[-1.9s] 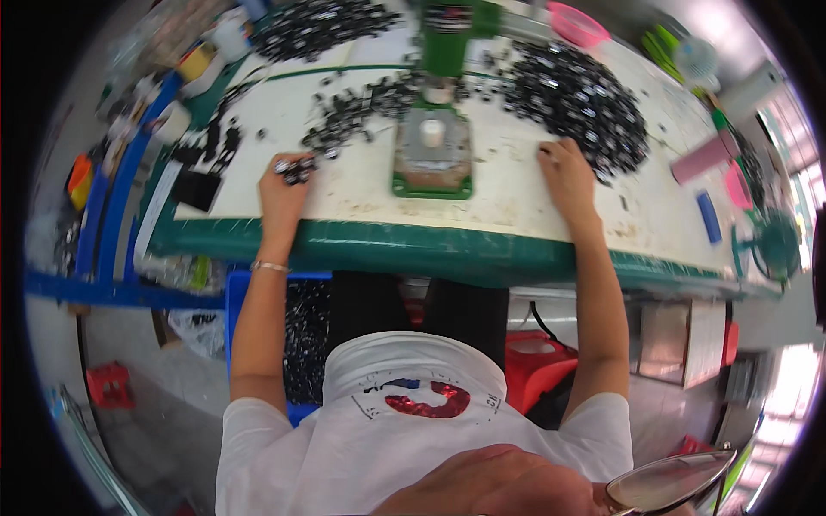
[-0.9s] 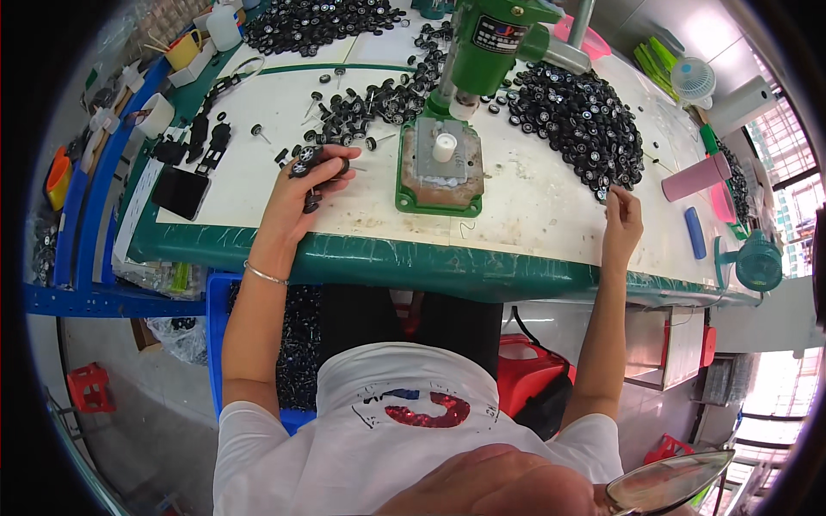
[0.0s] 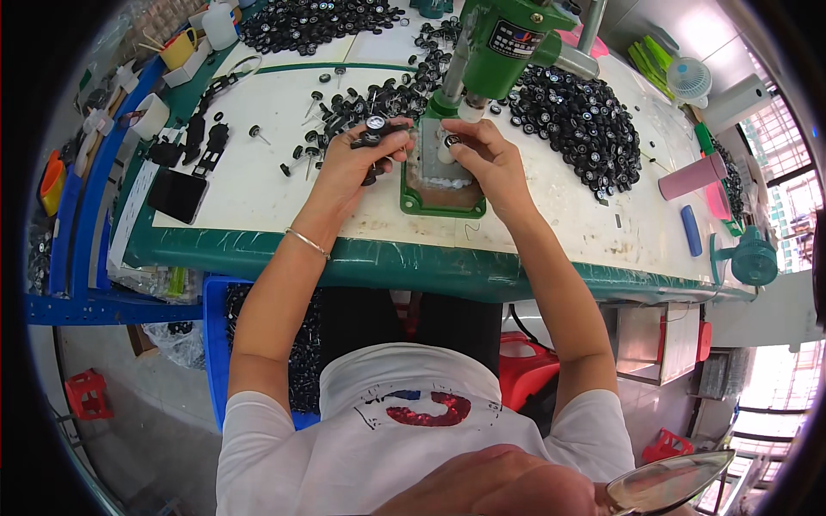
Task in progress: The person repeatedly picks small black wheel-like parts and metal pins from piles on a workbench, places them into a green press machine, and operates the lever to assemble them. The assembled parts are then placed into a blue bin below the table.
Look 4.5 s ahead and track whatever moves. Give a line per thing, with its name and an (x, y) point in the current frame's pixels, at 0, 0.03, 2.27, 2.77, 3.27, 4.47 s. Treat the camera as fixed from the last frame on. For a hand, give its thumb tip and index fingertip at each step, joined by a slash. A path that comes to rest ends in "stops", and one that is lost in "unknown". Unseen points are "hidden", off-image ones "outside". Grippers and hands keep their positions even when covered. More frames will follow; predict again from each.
metal press lever with red knob: (594, 21) (594, 21) hidden hidden (604, 34) hidden
bunch of black wheels on axles: (376, 137) (380, 139) (416, 117) (418, 123) (431, 119) hidden
left hand: (404, 140)/(407, 124) (407, 143)/(410, 125) (458, 133)/(450, 97) (458, 140)/(451, 103) (470, 134)/(458, 112) (316, 171)/(308, 168)

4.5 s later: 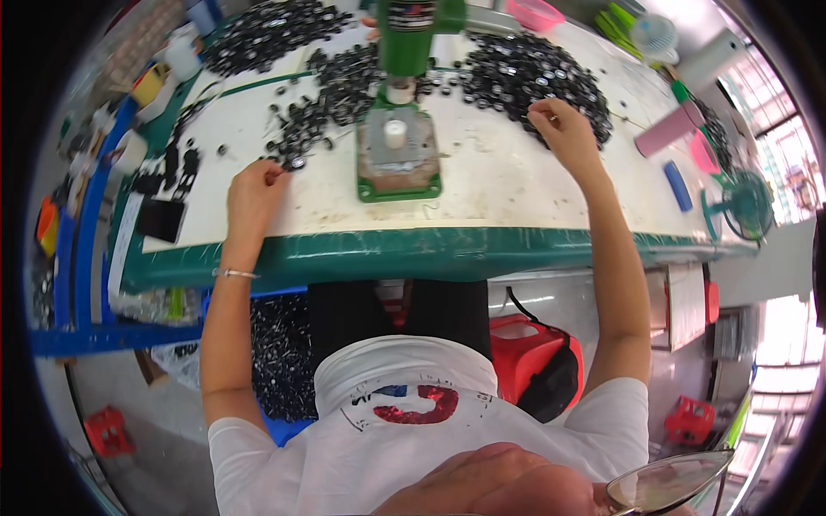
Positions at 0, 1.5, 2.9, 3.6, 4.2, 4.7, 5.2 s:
black wheels on metal axles: hidden (326, 161) (401, 109) (413, 107) hidden hidden (394, 104)
left hand: (285, 176)/(278, 174) (328, 174)/(327, 171) (405, 116)/(403, 111) (414, 115)/(411, 111) (412, 119)/(412, 114) (409, 121)/(409, 114) (396, 115)/(394, 108)
right hand: (532, 116)/(536, 111) (440, 146)/(459, 97) (519, 76)/(510, 64) (522, 34)/(507, 28) unknown

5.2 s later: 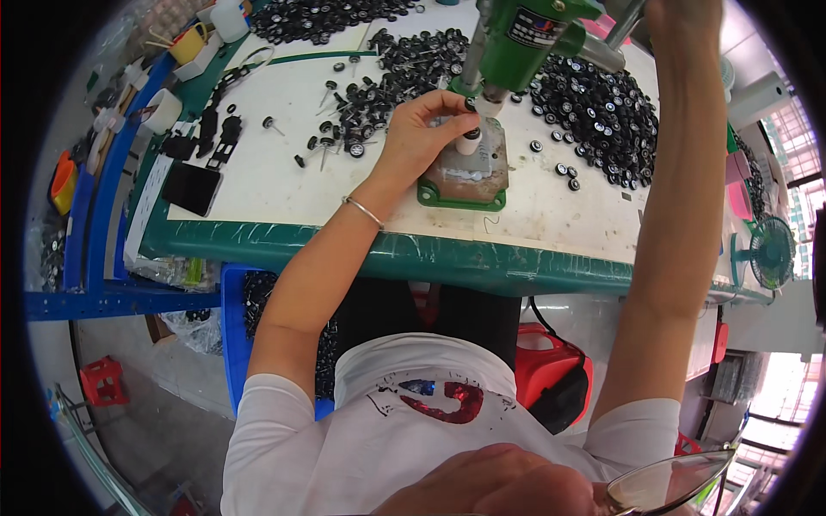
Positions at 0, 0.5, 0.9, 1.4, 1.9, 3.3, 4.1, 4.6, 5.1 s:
metal press lever with red knob: (629, 19) (624, 8) (621, 19) (621, 19) (621, 19) (611, 5) outside (636, 27) (636, 27)
black wheels on metal axles: (470, 106) (392, 105) (391, 138) (386, 103) (406, 114) (449, 120) (412, 101) (341, 155) (350, 144)
small black wheel: (536, 146) (536, 146) (536, 141) (513, 117) (474, 132) (478, 137) hidden hidden hidden
left hand: (470, 117)/(468, 110) (408, 111)/(405, 101) (397, 140)/(394, 131) (432, 110)/(436, 93) (445, 119)/(443, 107) (490, 129)/(488, 122) (432, 95)/(432, 87) (360, 161)/(352, 146) (371, 147)/(361, 136)

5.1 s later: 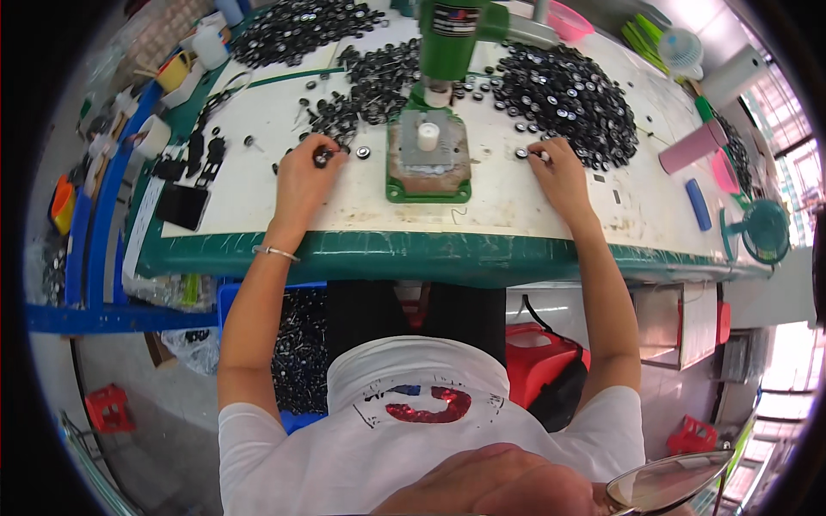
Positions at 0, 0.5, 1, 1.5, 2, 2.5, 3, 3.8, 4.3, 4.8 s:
metal press lever with red knob: (541, 10) (541, 10) (541, 10) (541, 10) (541, 10) (541, 10) (541, 10) outside outside outside
black wheels on metal axles: (321, 156) (354, 159) (341, 164) (354, 144) (379, 181) (345, 153) (354, 141) (414, 116) (409, 119) (408, 120)
small black wheel: (543, 156) (495, 142) (429, 130) stops
black wheel with metal pin: hidden hidden hidden (389, 129) (414, 175) (399, 150) (383, 125) hidden hidden hidden
left hand: (342, 158)/(332, 148) (367, 163)/(363, 150) (364, 158)/(357, 156) (376, 124)/(384, 122) (413, 182)/(411, 171) (353, 155)/(350, 143) (381, 138)/(387, 123) (447, 119)/(442, 112) (443, 122)/(438, 113) (442, 126)/(439, 102)
right hand: (532, 158)/(533, 153) (504, 132)/(499, 124) (429, 122)/(424, 116) (507, 115)/(494, 113) (449, 189)/(444, 169) (501, 174)/(502, 159) (516, 144)/(512, 130) unknown

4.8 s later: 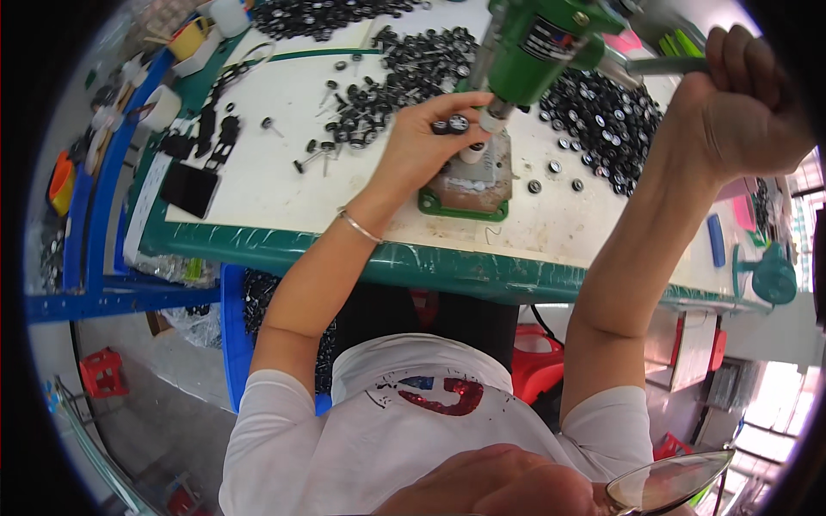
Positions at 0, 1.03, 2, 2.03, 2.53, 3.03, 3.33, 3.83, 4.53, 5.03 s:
metal press lever with red knob: (684, 66) (656, 34) (656, 34) (656, 34) (656, 34) (649, 43) (645, 41) (725, 62) hidden outside
black wheels on metal axles: (450, 125) (286, 167) (381, 149) (383, 147) (429, 126) (436, 117) (436, 120) (432, 126) (449, 128) (339, 177)
black wheel with metal pin: hidden hidden (416, 129) (420, 126) (469, 125) hidden hidden hidden hidden hidden
left hand: (488, 137)/(487, 110) (302, 169)/(299, 156) (415, 143)/(416, 139) (418, 140)/(419, 139) (465, 137)/(463, 137) (475, 131)/(472, 126) (475, 133)/(473, 129) (472, 138)/(468, 136) (483, 137)/(483, 126) (332, 133)/(342, 149)

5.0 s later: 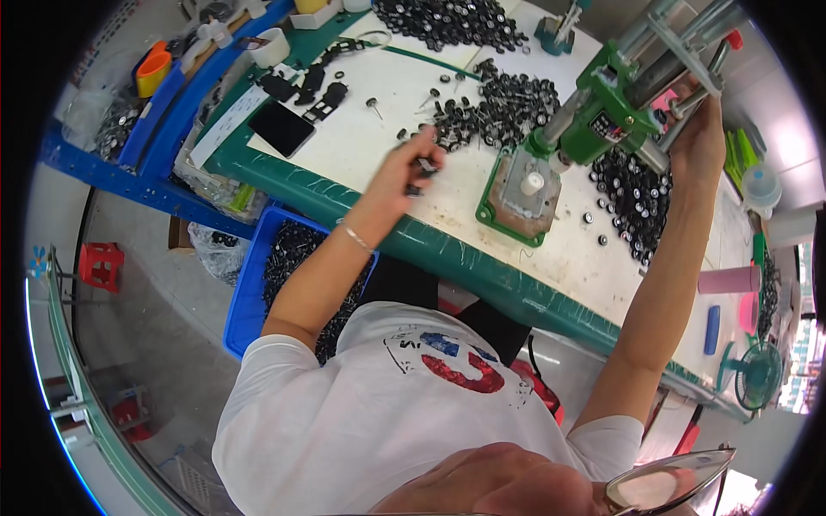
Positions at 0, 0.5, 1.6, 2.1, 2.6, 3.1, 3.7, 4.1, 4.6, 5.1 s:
metal press lever with red knob: (697, 98) (678, 119) (678, 119) (678, 119) (678, 119) (678, 119) (678, 119) (678, 119) hidden hidden
black wheels on metal axles: (422, 169) (375, 132) hidden hidden hidden hidden hidden hidden hidden hidden
small black wheel: (587, 217) (586, 218) (593, 224) (535, 180) (537, 171) (536, 180) stops
black wheel with metal pin: (372, 103) (372, 103) (377, 102) (408, 130) (519, 155) (538, 158) (543, 162) (546, 169) hidden hidden
left hand: (429, 134)/(432, 148) (398, 135)/(388, 134) (380, 106)/(367, 106) (407, 142)/(409, 134) (510, 165)/(514, 156) (527, 168)/(530, 161) (534, 172)/(535, 165) (538, 179)/(543, 173) (543, 179)/(546, 172) (537, 183)/(539, 175)
right hand: (708, 89)/(689, 86) (584, 222)/(586, 210) (589, 227)/(593, 216) (529, 192)/(534, 175) (535, 181)/(536, 176) (539, 171)/(535, 173) (547, 183)/(547, 168) (688, 140)/(663, 123) unknown

